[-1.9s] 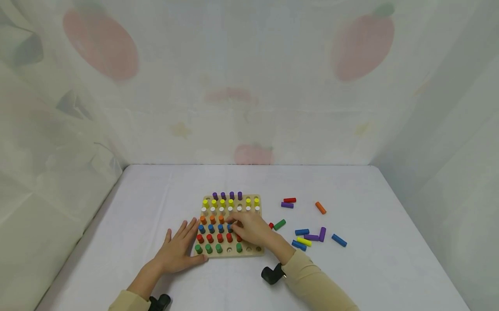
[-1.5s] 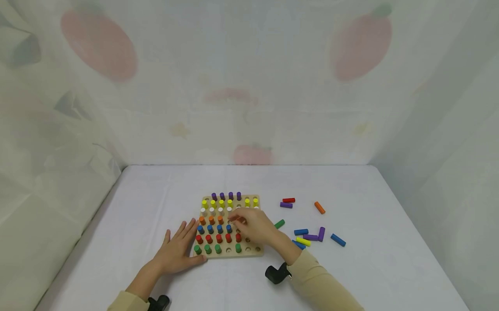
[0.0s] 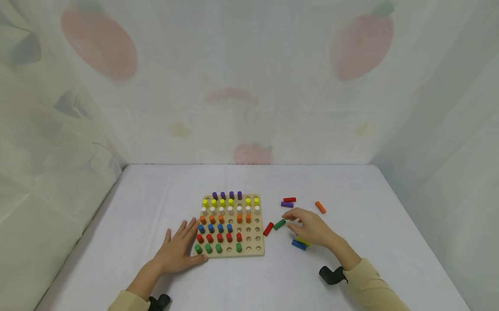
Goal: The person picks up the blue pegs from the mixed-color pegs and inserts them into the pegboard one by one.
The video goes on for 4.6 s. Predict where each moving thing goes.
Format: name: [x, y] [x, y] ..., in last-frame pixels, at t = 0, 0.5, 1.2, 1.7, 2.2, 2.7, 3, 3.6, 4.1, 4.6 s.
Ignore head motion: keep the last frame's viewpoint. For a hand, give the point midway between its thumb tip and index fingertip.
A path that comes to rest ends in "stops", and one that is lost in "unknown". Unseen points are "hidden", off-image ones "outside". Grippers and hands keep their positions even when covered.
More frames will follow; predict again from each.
blue peg: hidden [301, 231] [304, 226] [303, 221] [297, 218] [289, 213] [280, 215] [261, 221] [248, 223] [240, 225]
right hand: [280, 224] [290, 229] [293, 228] [293, 225] [288, 221] [280, 217] [270, 218] [253, 220] [240, 223] [233, 226]

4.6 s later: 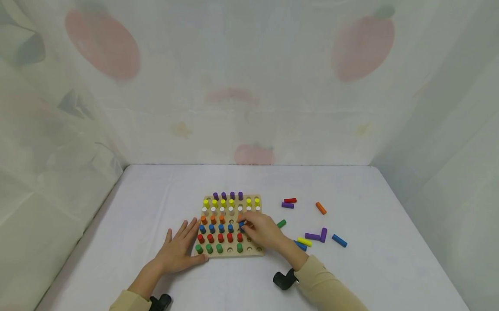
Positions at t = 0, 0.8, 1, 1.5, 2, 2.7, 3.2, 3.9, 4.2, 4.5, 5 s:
blue peg: [301, 245] [301, 245] [301, 245] [301, 245] [301, 245] [301, 245] [299, 244] [299, 245] [299, 245] [297, 241] [286, 233]
right hand: [234, 226] [233, 227] [234, 227] [246, 226] [266, 225] [288, 238] [291, 245] [291, 247] [291, 246] [289, 243] [279, 236]

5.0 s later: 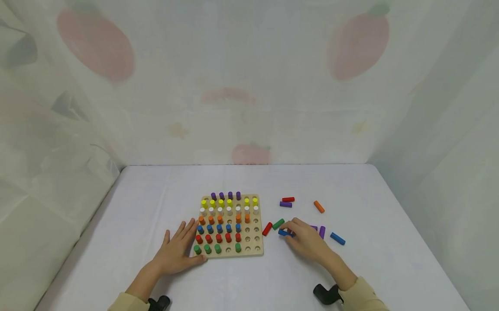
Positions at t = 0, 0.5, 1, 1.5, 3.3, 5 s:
blue peg: [285, 232] [271, 226] [259, 224] [250, 225] stops
right hand: [277, 235] [264, 228] [251, 226] [243, 228] [255, 226] [327, 233]

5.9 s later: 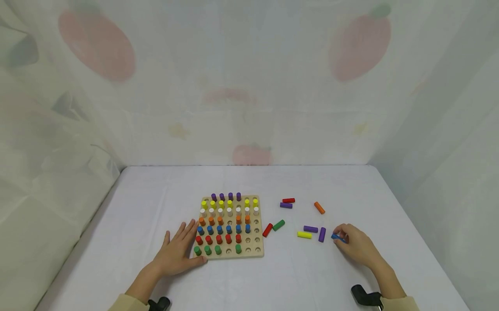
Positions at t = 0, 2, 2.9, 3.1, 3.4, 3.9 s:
blue peg: [338, 238] [271, 220] [258, 226] [257, 226] [257, 227] hidden
right hand: [331, 239] [263, 222] [250, 227] stops

